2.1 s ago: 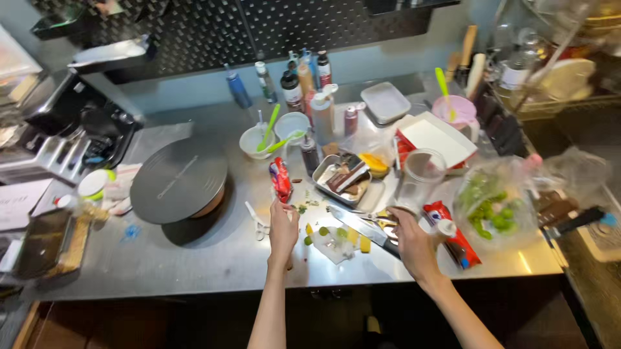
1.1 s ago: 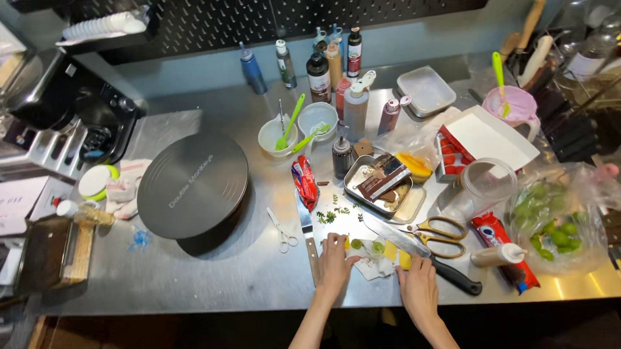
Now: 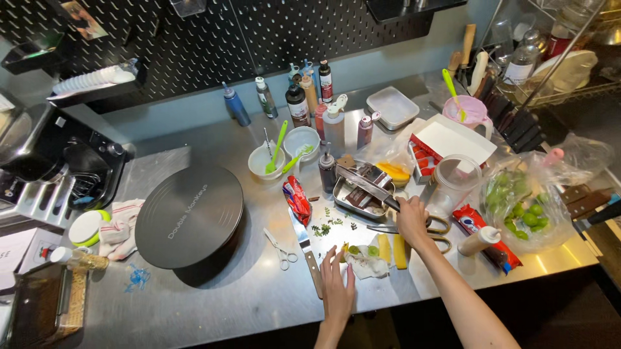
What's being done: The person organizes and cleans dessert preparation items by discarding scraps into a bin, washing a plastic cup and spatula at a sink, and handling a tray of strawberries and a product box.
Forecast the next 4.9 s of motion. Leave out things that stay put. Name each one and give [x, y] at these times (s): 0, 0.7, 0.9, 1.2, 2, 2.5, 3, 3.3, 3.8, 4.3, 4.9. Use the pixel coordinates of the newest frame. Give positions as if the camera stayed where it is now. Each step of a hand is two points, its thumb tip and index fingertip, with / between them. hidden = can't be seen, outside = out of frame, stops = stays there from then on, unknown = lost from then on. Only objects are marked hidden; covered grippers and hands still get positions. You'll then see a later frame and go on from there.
paper towel with fruit scraps: [369, 258] [367, 252] [366, 251] [365, 251] [368, 244] [393, 273] outside outside hidden hidden hidden
red Cream-O cookie pack: [486, 238] [486, 238] [486, 238] [486, 238] [486, 238] [486, 238] [486, 238] [486, 238] [486, 238] [486, 238] [475, 219]
squeeze bottle of tan sauce: [478, 241] [478, 241] [478, 241] [478, 241] [478, 241] [478, 241] [478, 241] [478, 241] [478, 241] [478, 241] [486, 226]
left hand: [351, 266]/[345, 249] [358, 263]/[345, 242] [357, 258]/[355, 241] [351, 255]/[357, 236] [341, 252]/[342, 241] [373, 259]/[370, 249] outside outside outside [474, 256]/[459, 235] [492, 236]/[485, 218]
right hand: [404, 213]/[396, 197] [382, 248]/[387, 241] [366, 249]/[382, 236] [356, 257]/[374, 230] [364, 247]/[366, 242] [395, 251]/[397, 247] outside outside outside [502, 290]/[495, 265] [475, 245]/[492, 239]

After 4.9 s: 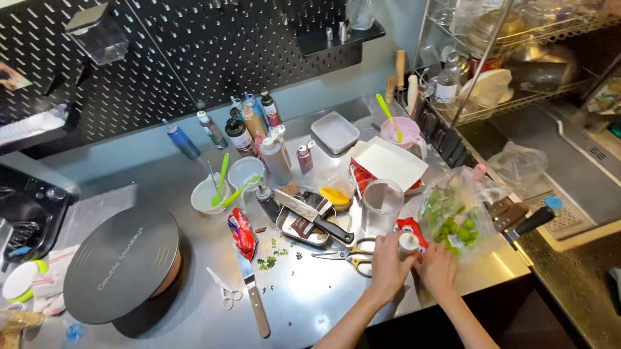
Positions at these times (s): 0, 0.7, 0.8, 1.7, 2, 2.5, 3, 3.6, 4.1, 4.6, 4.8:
black-handled kitchen knife: [314, 217] [314, 217] [314, 217] [235, 238] [212, 245] [199, 229] stops
crumpled red cookie wrapper: [243, 234] [243, 234] [243, 234] [243, 234] [243, 234] [243, 234] [243, 234] [243, 234] [243, 234] [233, 222] [239, 226]
red Cream-O cookie pack: [412, 234] [459, 167] [444, 167] [325, 189] [324, 196] [336, 195] [312, 186] [291, 213] [297, 211] stops
squeeze bottle of tan sauce: [408, 244] [423, 199] [421, 200] [410, 210] stops
left hand: [415, 254]/[408, 236] [433, 216]/[406, 197] [418, 227]/[398, 213] unknown
right hand: [416, 259]/[431, 252] [442, 191]/[451, 188] [429, 191]/[437, 185] [316, 202]/[333, 188] [311, 209]/[330, 195] [317, 214]/[339, 199] [307, 201]/[317, 179] [307, 215]/[306, 208] [308, 219]/[303, 208] [306, 222]/[304, 202] [300, 220]/[299, 205]

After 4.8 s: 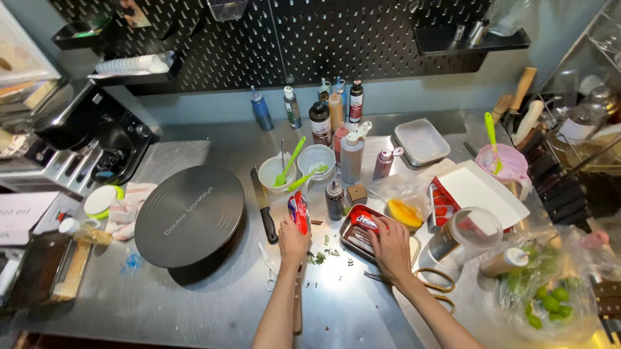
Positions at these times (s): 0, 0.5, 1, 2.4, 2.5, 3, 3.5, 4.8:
crumpled red cookie wrapper: [298, 212] [271, 231] [359, 277] hidden hidden hidden hidden hidden
red Cream-O cookie pack: [365, 221] [371, 225] [371, 225] [371, 225] [371, 225] [371, 225] [342, 263] [487, 279]
rectangular metal snack container: [365, 235] [365, 235] [365, 235] [365, 235] [365, 235] [369, 233] [336, 272] [478, 296]
translucent container lid: [414, 250] [414, 250] [414, 250] [414, 250] [414, 250] [414, 250] [370, 243] [471, 288]
left hand: [311, 229]/[291, 220] [264, 245]/[262, 232] [367, 325]/[360, 287] outside outside [347, 226]/[335, 211] [304, 265]/[303, 273] [445, 244]/[454, 250]
right hand: [369, 231]/[373, 216] [314, 224]/[312, 218] [363, 315]/[368, 311] outside outside [410, 288]/[402, 271] [377, 272]/[392, 247] [515, 274]/[506, 254]

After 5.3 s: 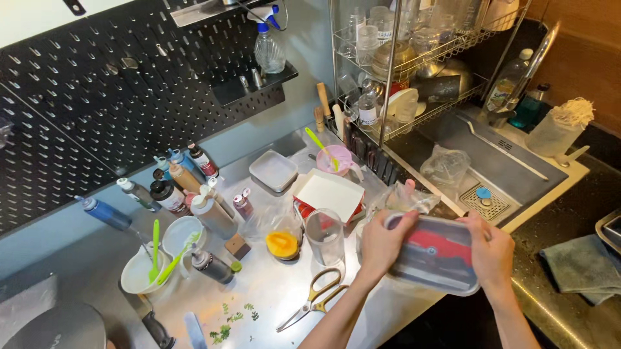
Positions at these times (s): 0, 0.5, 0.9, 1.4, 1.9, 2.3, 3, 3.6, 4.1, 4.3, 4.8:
red Cream-O cookie pack: [437, 243] [427, 144] [297, 135] [273, 152] [273, 152] [273, 152] hidden hidden hidden hidden hidden
rectangular metal snack container: [433, 255] [426, 151] [295, 141] [273, 150] stops
translucent container lid: [433, 252] [424, 149] [294, 139] [273, 148] stops
pink plastic measuring cup: [335, 160] [335, 160] [335, 160] [331, 156] [340, 133] [471, 120] [458, 175] [445, 191] [452, 185] [450, 191] [449, 180]
green silicone spatula: [321, 147] [321, 147] [321, 147] [318, 143] [330, 114] [457, 94] [460, 166] [449, 172] [447, 171] [444, 176] [445, 165]
left hand: [410, 210]/[403, 225] [372, 139]/[377, 148] [317, 149]/[313, 149] [287, 146]/[290, 148] [313, 128]/[312, 129] [414, 98]/[407, 116] [483, 115]/[496, 112] [454, 122]/[449, 126] [437, 99]/[430, 101] [433, 97]/[428, 98] [379, 126]/[372, 123]
right hand: [471, 212]/[454, 220] [448, 141]/[433, 151] [306, 136]/[307, 141] [341, 154]/[337, 156] [357, 157]/[359, 157] [482, 147]/[497, 153] [469, 195]/[473, 192] [446, 214]/[445, 209] [457, 162]/[450, 165] [459, 173]/[459, 169] [470, 149]/[470, 153]

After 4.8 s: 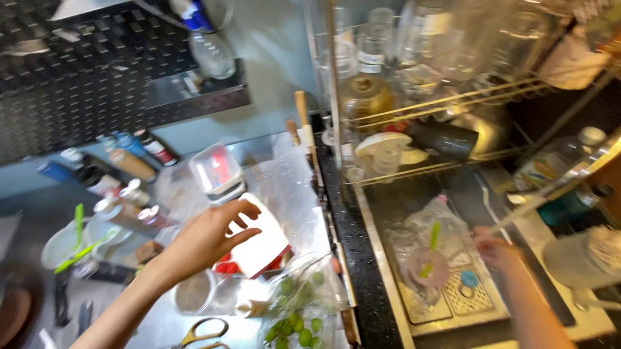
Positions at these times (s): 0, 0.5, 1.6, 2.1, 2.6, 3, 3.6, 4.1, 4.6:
tall clear plastic jar: [196, 292] [196, 292] [196, 292] [196, 292] [196, 292] [196, 292] [196, 292] [198, 264] [260, 174]
red and white cardboard box lid: [257, 240] [254, 238] hidden [191, 329] stops
white towel with dark stripes: hidden hidden [252, 203] [141, 188] [172, 331] outside [187, 261] [286, 203] [305, 236]
left hand: [256, 235]/[256, 221] [233, 232]/[235, 229] unknown
right hand: [480, 231]/[477, 237] [506, 214]/[489, 216] [258, 202]/[270, 195] [147, 193]/[164, 172] [163, 284]/[224, 262] [228, 283]/[244, 291] [190, 277]/[186, 262] [295, 183]/[305, 187] [295, 224]/[305, 213]

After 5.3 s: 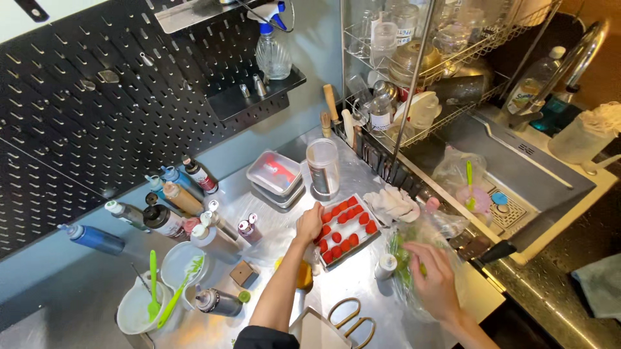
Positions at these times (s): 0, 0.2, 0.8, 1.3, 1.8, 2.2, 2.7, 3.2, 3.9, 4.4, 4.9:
red and white cardboard box lid: [318, 332] [318, 332] [318, 332] [318, 332] [318, 332] [318, 332] [318, 332] [318, 332] [318, 332] [316, 347] outside
white tray of strawberries: [344, 231] [338, 217] outside outside outside outside outside outside outside outside outside
left hand: [321, 207]/[320, 212] [310, 200]/[309, 205] [549, 226]/[537, 231] outside outside outside outside outside/[213, 337] outside/[216, 337] [182, 325]/[207, 294] outside/[488, 346]
right hand: [410, 257]/[404, 243] [405, 277]/[398, 263] outside unknown

